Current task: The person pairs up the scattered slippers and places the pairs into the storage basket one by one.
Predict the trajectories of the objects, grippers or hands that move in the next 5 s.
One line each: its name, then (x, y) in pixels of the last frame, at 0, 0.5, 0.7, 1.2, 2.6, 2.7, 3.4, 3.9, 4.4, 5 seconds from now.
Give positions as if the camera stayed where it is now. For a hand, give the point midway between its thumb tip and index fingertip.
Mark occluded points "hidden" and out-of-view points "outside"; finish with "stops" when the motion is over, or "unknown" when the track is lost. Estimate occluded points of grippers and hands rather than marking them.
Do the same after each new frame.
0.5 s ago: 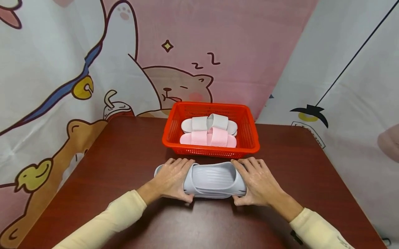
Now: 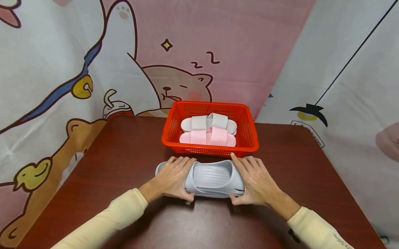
light gray slipper: (191, 180) (195, 180) (196, 181) (196, 181) (192, 179) (192, 179) (186, 158) (198, 128) (202, 118) (203, 117)
light gray slipper: (228, 178) (224, 178) (223, 178) (221, 179) (216, 175) (216, 174) (215, 150) (224, 121) (225, 111) (224, 109)
left hand: (200, 178) (204, 179) (204, 179) (205, 180) (200, 178) (198, 177) (197, 154) (208, 127) (210, 117) (210, 117)
right hand: (235, 175) (229, 176) (226, 176) (224, 175) (249, 141) (250, 140) (255, 143) stops

